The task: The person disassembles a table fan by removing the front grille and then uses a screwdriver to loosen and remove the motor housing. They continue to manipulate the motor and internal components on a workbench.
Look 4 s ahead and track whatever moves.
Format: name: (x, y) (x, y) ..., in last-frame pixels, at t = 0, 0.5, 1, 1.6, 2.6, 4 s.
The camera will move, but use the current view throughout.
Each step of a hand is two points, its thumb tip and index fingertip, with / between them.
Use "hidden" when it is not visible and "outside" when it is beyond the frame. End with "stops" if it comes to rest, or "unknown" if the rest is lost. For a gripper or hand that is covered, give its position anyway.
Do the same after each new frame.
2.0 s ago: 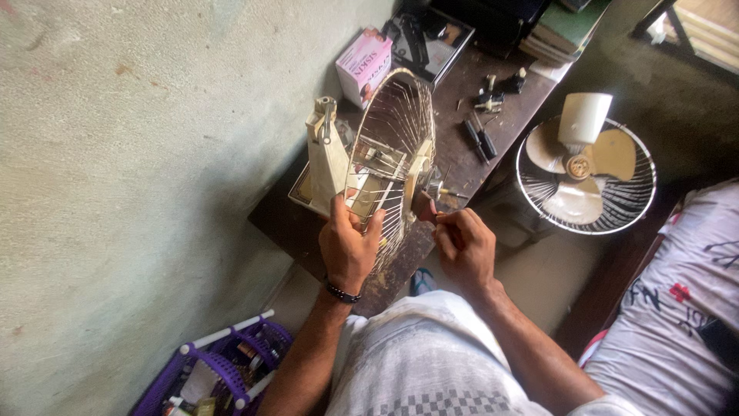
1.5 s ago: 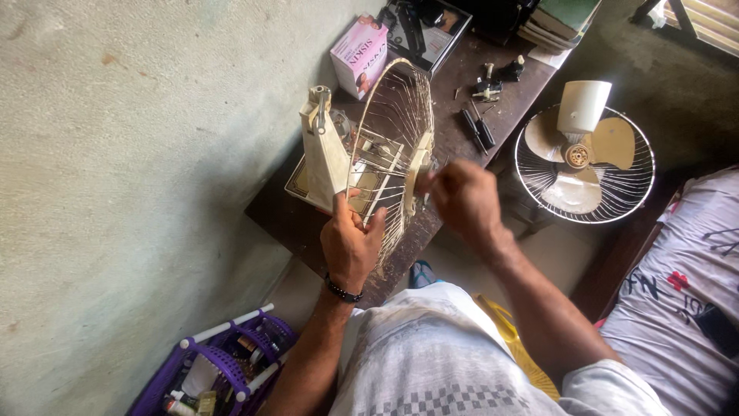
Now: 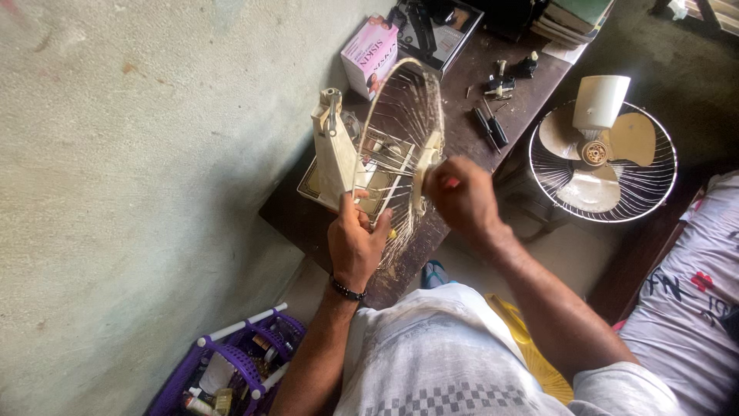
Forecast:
cream wire fan grille with motor hub: (404, 162) (396, 165) (395, 169) (391, 171) (396, 173) (383, 171)
red-handled paintbrush: (441, 180) (438, 188) (410, 234) (483, 172) (459, 168) (444, 194)
left hand: (388, 211)/(367, 195) (377, 206)/(357, 197) (372, 215)/(354, 207) (364, 223)/(346, 215) (365, 234)/(347, 225) (348, 226)/(333, 220)
right hand: (430, 174)/(435, 182) (428, 182)/(434, 189) (404, 222)/(408, 210) (483, 157)/(473, 172) (463, 150)/(460, 170) (441, 189)/(436, 185)

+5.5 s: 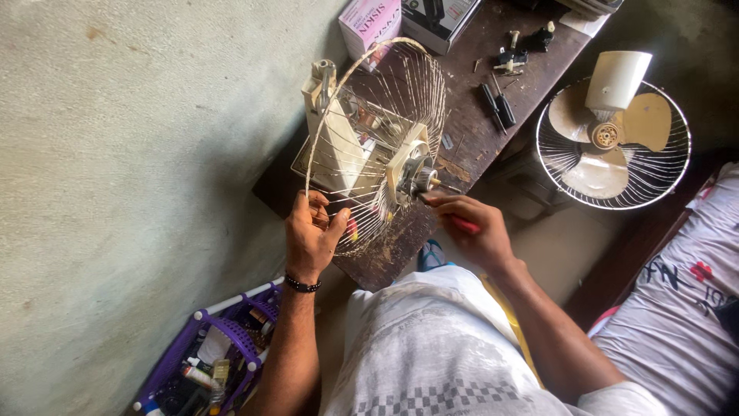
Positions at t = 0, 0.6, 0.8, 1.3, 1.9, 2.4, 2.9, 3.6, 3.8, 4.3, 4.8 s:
cream wire fan grille with motor hub: (383, 150) (373, 151) (378, 152) (372, 153) (371, 152) (383, 150) (384, 147) (398, 150) (381, 147) (386, 147) (399, 146)
red-handled paintbrush: (449, 215) (458, 166) (458, 169) (459, 168) (449, 166) (483, 157) (462, 151) (465, 150) (461, 155) (462, 153) (473, 161)
left hand: (345, 210)/(326, 202) (334, 208)/(314, 202) (339, 213)/(320, 209) (331, 212)/(311, 208) (331, 212)/(311, 211) (338, 212)/(319, 209) (340, 209)/(319, 207) (344, 212)/(325, 207) (338, 209)/(317, 207) (344, 213)/(322, 212) (348, 211)/(328, 209)
right hand: (442, 220)/(436, 213) (466, 164)/(455, 156) (459, 164)/(453, 163) (452, 168)/(445, 160) (441, 171)/(435, 159) (480, 160)/(475, 151) (460, 158)/(453, 148) (467, 162)/(454, 153) (468, 157)/(456, 147) (452, 164)/(448, 147) (468, 170)/(458, 158)

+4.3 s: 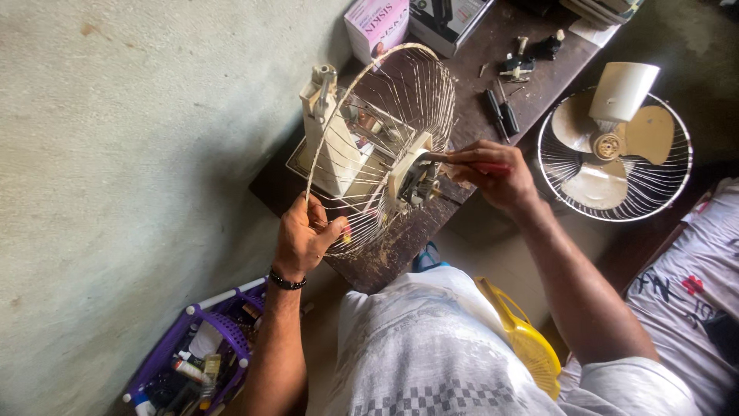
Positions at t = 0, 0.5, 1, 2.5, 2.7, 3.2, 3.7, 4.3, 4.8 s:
cream wire fan grille with motor hub: (388, 154) (401, 153) (399, 155) (381, 155) (378, 155) (373, 157) (371, 157) (365, 155) (365, 154)
red-handled paintbrush: (464, 163) (475, 172) (455, 183) (487, 168) (462, 169) (461, 180) (467, 207) (464, 213) (427, 227)
left hand: (343, 219)/(321, 217) (347, 216)/(326, 214) (343, 216)/(323, 212) (329, 213)/(308, 212) (326, 216)/(306, 212) (320, 214)/(302, 213) (322, 212)/(301, 213) (305, 212)/(288, 197) (302, 214)/(282, 186)
right hand: (454, 174)/(450, 156) (469, 181)/(460, 168) (443, 188)/(431, 175) (495, 170)/(486, 160) (469, 172)/(459, 160) (459, 172)/(448, 170) (476, 201)/(467, 198) (474, 207)/(466, 205) (429, 225)/(419, 218)

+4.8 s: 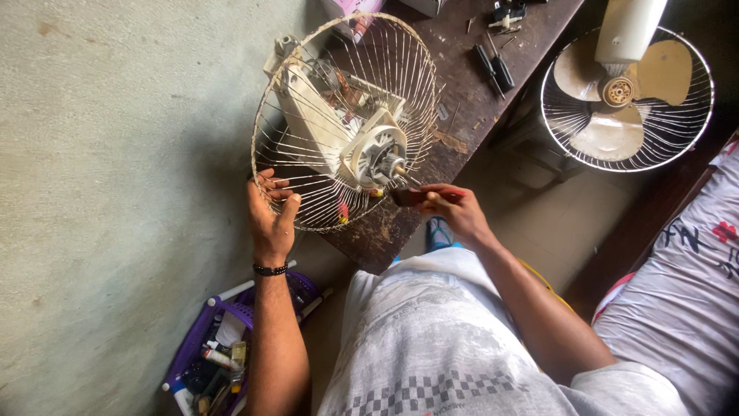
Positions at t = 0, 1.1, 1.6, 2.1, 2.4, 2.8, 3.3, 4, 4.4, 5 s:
red-handled paintbrush: (426, 198) (424, 192) (419, 212) (411, 210) (414, 203) (415, 200) (418, 203) (424, 207) (420, 204) (416, 203)
left hand: (296, 196)/(273, 170) (303, 198)/(282, 177) (308, 200)/(290, 184) (308, 203)/(290, 185) stops
right hand: (428, 195)/(418, 189) (419, 192)/(414, 187) (422, 215)/(414, 200) (409, 213)/(402, 199) (411, 210)/(402, 193) (412, 207)/(405, 192) (414, 211)/(406, 193) (416, 214)/(411, 199) stops

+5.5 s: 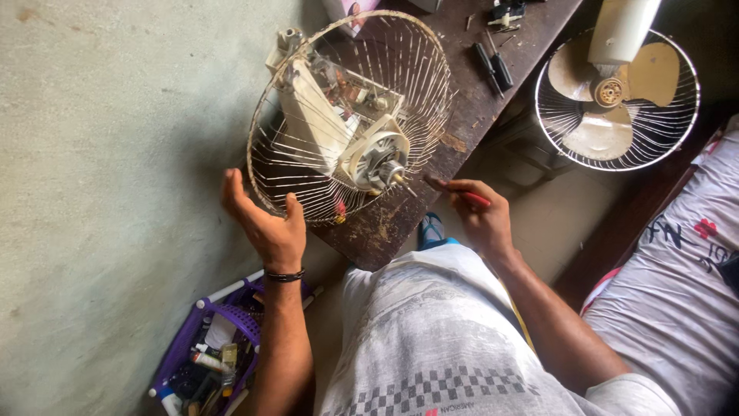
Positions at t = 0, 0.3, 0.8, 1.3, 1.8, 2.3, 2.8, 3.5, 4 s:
red-handled paintbrush: (456, 192) (448, 185) (422, 182) (432, 177) (427, 187) (421, 190) (422, 184) (429, 181) (437, 177)
left hand: (287, 190)/(234, 171) (390, 191)/(397, 155) (385, 172)/(397, 159) (383, 177)/(395, 172) (381, 176)/(392, 170) (381, 176)/(391, 170) (380, 178)/(392, 171) (377, 181)/(388, 178) (376, 179)/(387, 177)
right hand: (452, 198)/(450, 186) (443, 188)/(442, 180) (416, 184)/(424, 176) (424, 179)/(425, 176) (420, 186)/(421, 176) (413, 187)/(416, 179) (412, 185)/(416, 178) (425, 185)/(423, 180) (433, 185)/(432, 176)

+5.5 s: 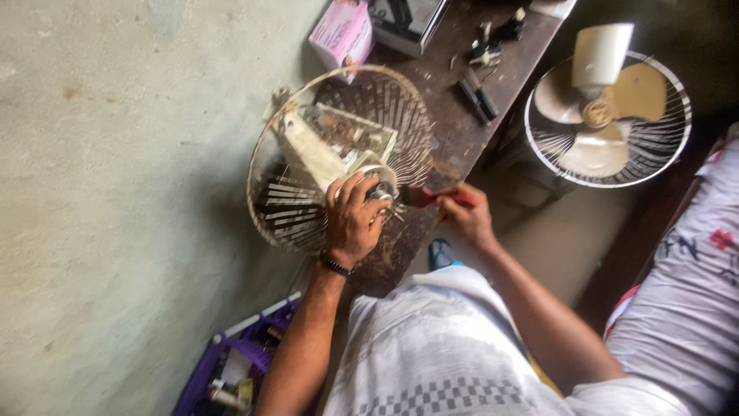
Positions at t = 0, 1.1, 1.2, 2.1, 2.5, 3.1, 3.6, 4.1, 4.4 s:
cream wire fan grille with motor hub: (344, 159) (345, 160) (347, 160) (347, 167) (377, 176) (512, 227) (514, 207) (497, 186) (471, 176)
red-handled paintbrush: (441, 199) (428, 233) (438, 225) (454, 190) (458, 179) hidden hidden hidden hidden
left hand: (381, 212)/(385, 204) (377, 213)/(376, 191) (378, 216)/(379, 189) (281, 185)/(250, 177) (337, 214)/(335, 214) (504, 341)/(492, 334) (512, 384)/(507, 342) (344, 281)/(381, 210) (367, 258)/(378, 200)
right hand: (440, 199)/(435, 195) (424, 233)/(422, 228) (431, 227)/(431, 223) (441, 189)/(436, 183) (456, 181)/(450, 175) (528, 259)/(515, 250) (494, 196)/(479, 179) (479, 197)/(466, 177) (490, 219)/(480, 197)

